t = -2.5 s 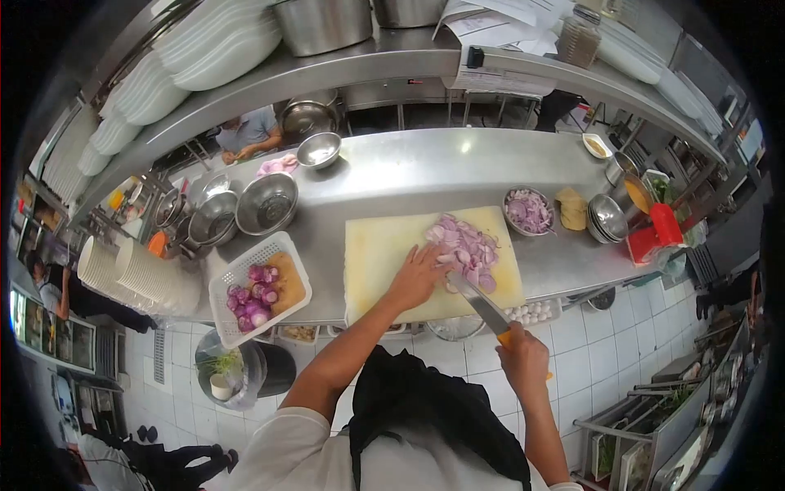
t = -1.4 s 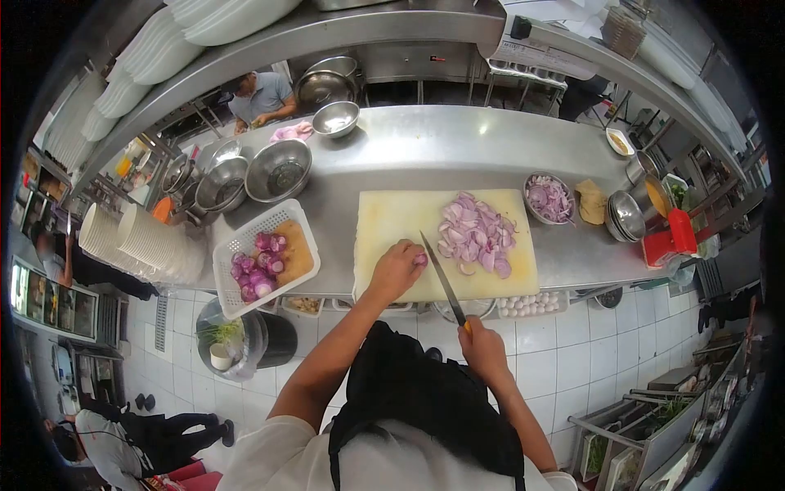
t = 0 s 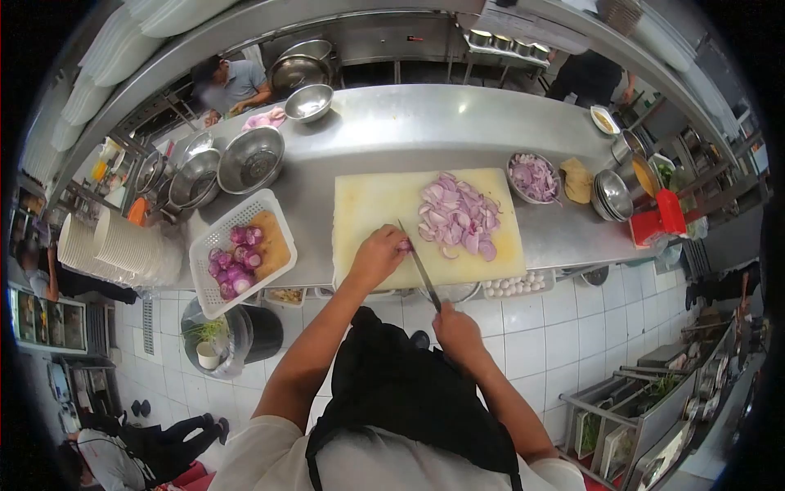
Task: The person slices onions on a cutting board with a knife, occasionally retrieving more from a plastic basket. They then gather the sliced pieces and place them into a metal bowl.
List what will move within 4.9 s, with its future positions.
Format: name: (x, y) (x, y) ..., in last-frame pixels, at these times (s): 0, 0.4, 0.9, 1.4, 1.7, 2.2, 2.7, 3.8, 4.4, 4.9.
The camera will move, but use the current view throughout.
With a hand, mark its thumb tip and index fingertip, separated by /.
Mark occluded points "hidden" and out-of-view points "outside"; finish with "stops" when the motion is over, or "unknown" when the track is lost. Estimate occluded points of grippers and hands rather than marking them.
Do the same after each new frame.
knife with yellow handle: (427, 281) (432, 281) (421, 265) (427, 274) (427, 272) (428, 275) (432, 280) (425, 259) (428, 276) (421, 264)
right hand: (437, 318)/(446, 314) (444, 318)/(453, 316) (432, 299)/(442, 297) (439, 308)/(448, 307) (439, 306)/(449, 305) (444, 313)/(453, 310) (450, 320)/(460, 317) (440, 293)/(449, 291) (445, 311)/(454, 309) (439, 297)/(448, 294)

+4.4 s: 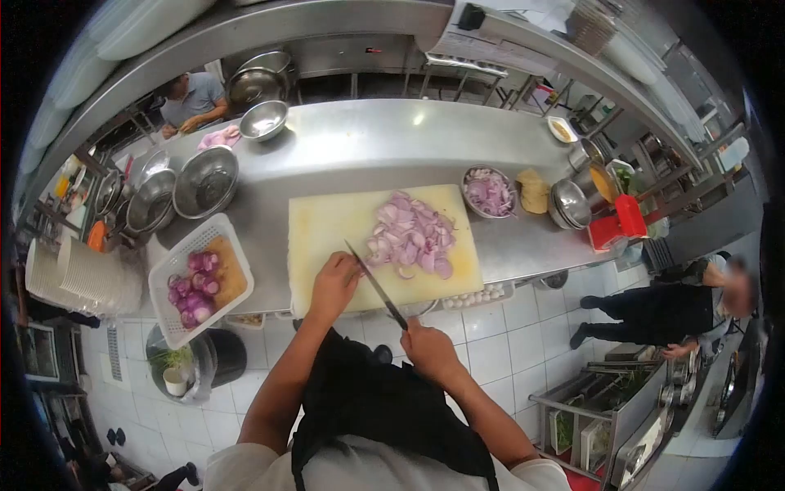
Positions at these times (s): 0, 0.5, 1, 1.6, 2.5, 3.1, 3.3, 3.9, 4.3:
knife with yellow handle: (385, 298) (378, 285) (382, 293) (381, 294) (395, 291) (431, 282) (459, 295) (373, 305) (390, 272)
left hand: (357, 272)/(355, 262) (359, 274)/(355, 265) (357, 273)/(352, 265) (357, 273)/(352, 265) (350, 260)/(347, 246) (409, 281)/(436, 272) (399, 260)/(421, 241) (514, 439)/(542, 390) outside/(540, 469)
right hand: (404, 333)/(413, 329) (398, 318)/(406, 314) (402, 328)/(412, 326) (401, 328)/(410, 325) (413, 316)/(422, 312) (443, 306)/(456, 294) (470, 325)/(486, 311) (403, 338)/(410, 329) (403, 296)/(413, 295)

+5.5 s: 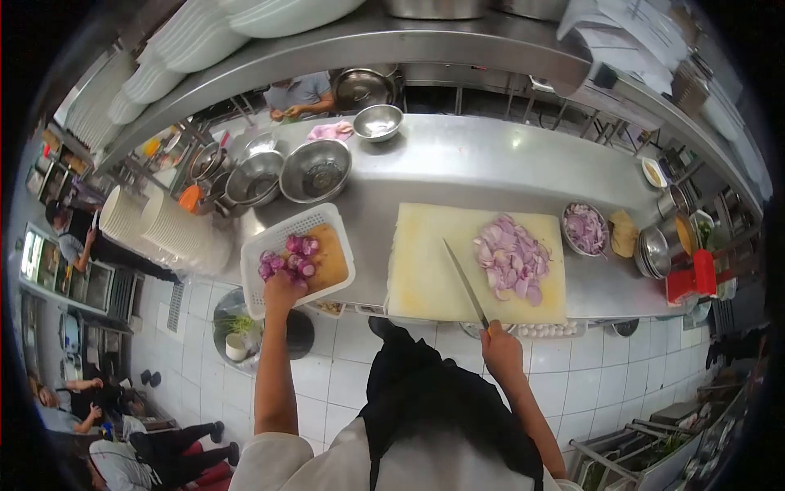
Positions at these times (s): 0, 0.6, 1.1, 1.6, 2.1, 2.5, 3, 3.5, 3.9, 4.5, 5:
knife with yellow handle: (472, 296) (485, 300) (478, 310) (486, 310) (481, 313) (468, 294) (477, 304) (480, 319) (474, 311) stops
left hand: (300, 284)/(287, 280) (453, 267)/(446, 260) (451, 266)/(444, 261) (455, 265)/(452, 262) (455, 266)/(449, 264) (457, 271)/(450, 263) (458, 287)/(458, 261) (456, 288)/(457, 272) stops
right hand: (482, 332)/(493, 334) (488, 336)/(499, 336) (486, 353)/(497, 353) (494, 353)/(505, 355) (489, 354)/(500, 354) (475, 327)/(483, 329) (484, 334)/(489, 338) (488, 359)/(497, 357) (479, 345)/(487, 345) (480, 350)/(488, 351) (486, 348)/(495, 350)

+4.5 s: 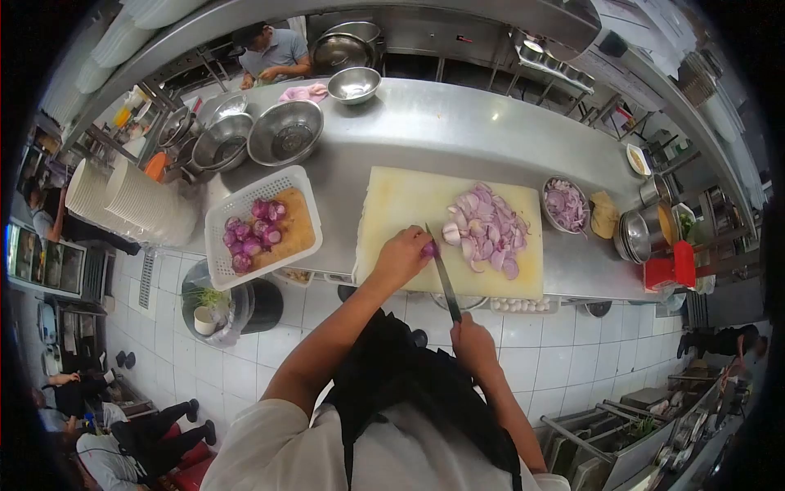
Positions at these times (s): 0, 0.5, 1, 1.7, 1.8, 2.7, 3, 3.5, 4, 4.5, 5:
knife with yellow handle: (448, 288) (451, 284) (447, 274) (448, 281) (448, 282) (446, 277) (445, 284) (447, 289) (446, 284) (444, 271) (443, 283)
right hand: (453, 323)/(461, 324) (461, 322)/(469, 324) (455, 307)/(462, 307) (458, 323)/(466, 324) (458, 323)/(467, 324) (450, 319)/(458, 313) (455, 324)/(462, 318) (458, 337)/(466, 333) (458, 328)/(466, 325) (452, 308)/(460, 304) (453, 324)/(461, 319)

